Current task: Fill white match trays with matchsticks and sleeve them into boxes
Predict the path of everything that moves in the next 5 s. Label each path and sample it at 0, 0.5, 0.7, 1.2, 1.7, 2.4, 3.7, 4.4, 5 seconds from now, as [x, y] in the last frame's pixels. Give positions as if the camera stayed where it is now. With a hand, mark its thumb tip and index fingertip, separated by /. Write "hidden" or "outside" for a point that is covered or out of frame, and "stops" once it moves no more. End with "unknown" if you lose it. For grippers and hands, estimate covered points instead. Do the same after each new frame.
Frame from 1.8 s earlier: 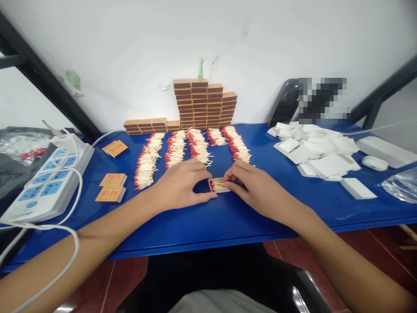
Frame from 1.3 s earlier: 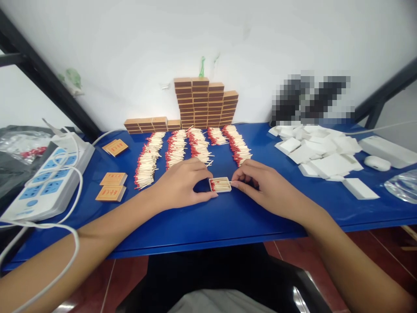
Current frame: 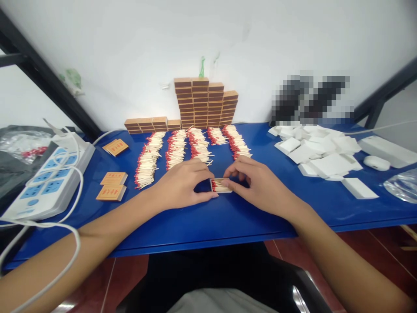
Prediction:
red-tipped matchstick: hidden hidden [250, 166] [250, 171] [251, 174] [248, 175] [221, 181] hidden hidden
right hand: [224, 181]/[226, 180] [231, 175]/[232, 176] [256, 165]/[257, 165] [257, 171]/[260, 173] [254, 171]/[257, 174] [255, 170]/[256, 175] [231, 181]/[229, 184] [254, 152]/[256, 156] [236, 165]/[238, 168]

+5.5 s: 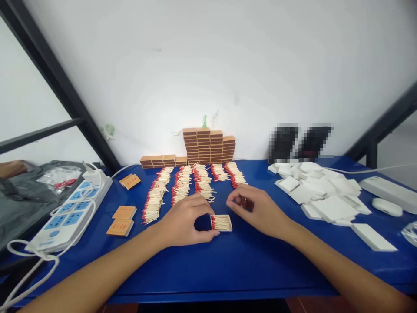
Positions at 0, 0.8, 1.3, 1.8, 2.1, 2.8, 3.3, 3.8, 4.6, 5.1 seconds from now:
white match tray: [222, 223] [219, 220] [218, 219] [199, 182] [203, 185] [203, 187] [202, 187] [201, 186] hidden hidden
orange matchbox sleeve: [190, 130] [189, 130] [188, 125] [224, 181] [220, 180] [216, 180] [216, 179] [215, 176] [201, 197] [176, 162]
left hand: [219, 233]/[215, 220] [216, 232]/[212, 219] [215, 229]/[211, 216] [198, 190]/[192, 182] [201, 194]/[196, 184] [201, 195]/[197, 189] [199, 195]/[198, 187] [200, 192]/[197, 180] [208, 219]/[202, 189] [176, 170]/[172, 163]
right hand: [229, 202]/[230, 206] [188, 133]/[189, 130] [195, 125]/[193, 128] [230, 186]/[229, 183] [229, 184]/[226, 185] [224, 185]/[220, 185] [225, 185]/[219, 185] [221, 186]/[220, 160] [208, 217]/[205, 178] [219, 187]/[216, 167]

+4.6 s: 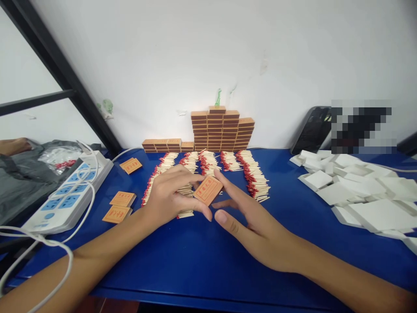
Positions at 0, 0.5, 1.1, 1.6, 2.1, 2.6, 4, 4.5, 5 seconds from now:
orange matchbox sleeve: [208, 190] [179, 146] [183, 140] stops
left hand: [215, 216]/[209, 180] [180, 155]/[175, 147] [181, 142]/[183, 138] [188, 147]/[187, 138] [191, 147]/[188, 139] [191, 146]/[187, 137] [185, 146]/[185, 137] [186, 142]/[183, 134] [159, 152]/[155, 152]
right hand: [215, 215]/[213, 166] [231, 178]/[227, 153] [241, 168]/[235, 163] [246, 164]/[240, 165] [249, 161]/[243, 163] [250, 161]/[243, 163] [251, 160]/[245, 163] [252, 158]/[246, 160] [290, 146]/[286, 149]

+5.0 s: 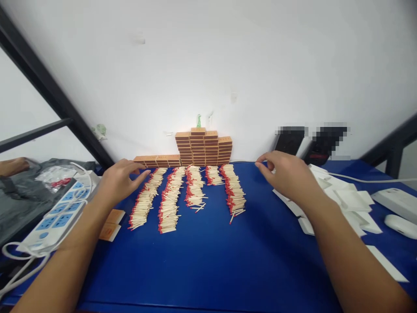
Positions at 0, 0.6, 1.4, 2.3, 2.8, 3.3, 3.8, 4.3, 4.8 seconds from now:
white match tray: hidden hidden hidden [255, 171] [204, 207] [203, 207] [203, 208] [204, 210] [204, 216]
white match tray: hidden hidden [281, 196] [256, 201] stops
red-tipped matchstick: hidden hidden hidden hidden hidden [237, 217] [236, 219] [225, 208] [205, 212]
left hand: [149, 172]/[146, 171] [174, 191]/[175, 189] [186, 202]/[186, 200] [187, 202]/[188, 199] [198, 217]/[201, 202] [196, 216]/[199, 203] [196, 217]/[200, 203] [197, 219]/[201, 204] [199, 224]/[204, 211]
right hand: [263, 165]/[262, 167] [280, 182]/[289, 185] [278, 196]/[283, 192] [257, 167]/[265, 174] [214, 204]/[225, 216] [243, 219]/[245, 219] [244, 222]/[246, 224] [231, 215]/[236, 217] [215, 216]/[215, 218]

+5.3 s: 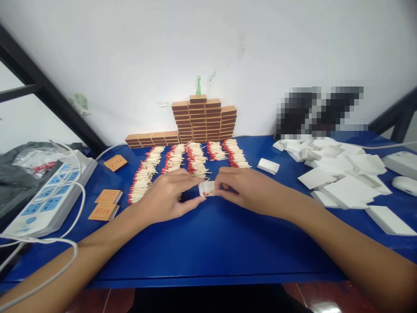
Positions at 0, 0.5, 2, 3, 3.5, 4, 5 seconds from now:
white match tray: [208, 189] [208, 195] [203, 205] [202, 195] [202, 195] [203, 204] [201, 196]
left hand: [203, 198]/[208, 185] [204, 202]/[207, 193] [195, 214]/[194, 206] [196, 203]/[193, 195] [195, 205]/[193, 197] [195, 212]/[194, 203] [194, 204]/[192, 195]
right hand: [218, 190]/[222, 195] [213, 191]/[217, 196] [207, 186]/[210, 187] [210, 192]/[212, 194] [208, 187]/[209, 191] [207, 184]/[206, 184] [210, 182]/[213, 184]

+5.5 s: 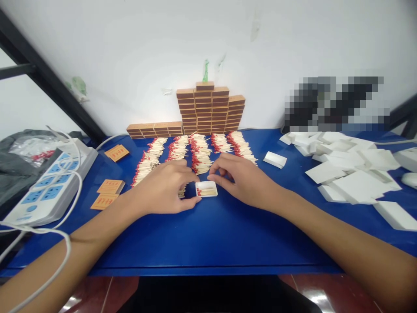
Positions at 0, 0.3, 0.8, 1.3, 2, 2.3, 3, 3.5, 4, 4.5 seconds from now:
white match tray: [207, 189] [206, 190] [205, 190] [205, 191] [204, 182] [203, 180] [207, 189] stops
right hand: [211, 177]/[211, 178] [210, 176]/[204, 175] [209, 176]/[203, 175] [209, 175]/[210, 178] [216, 172]/[217, 175] [215, 174]/[217, 176] [214, 174]/[213, 173] [211, 175]/[204, 175] [211, 176]/[211, 178] [218, 168]/[220, 171]

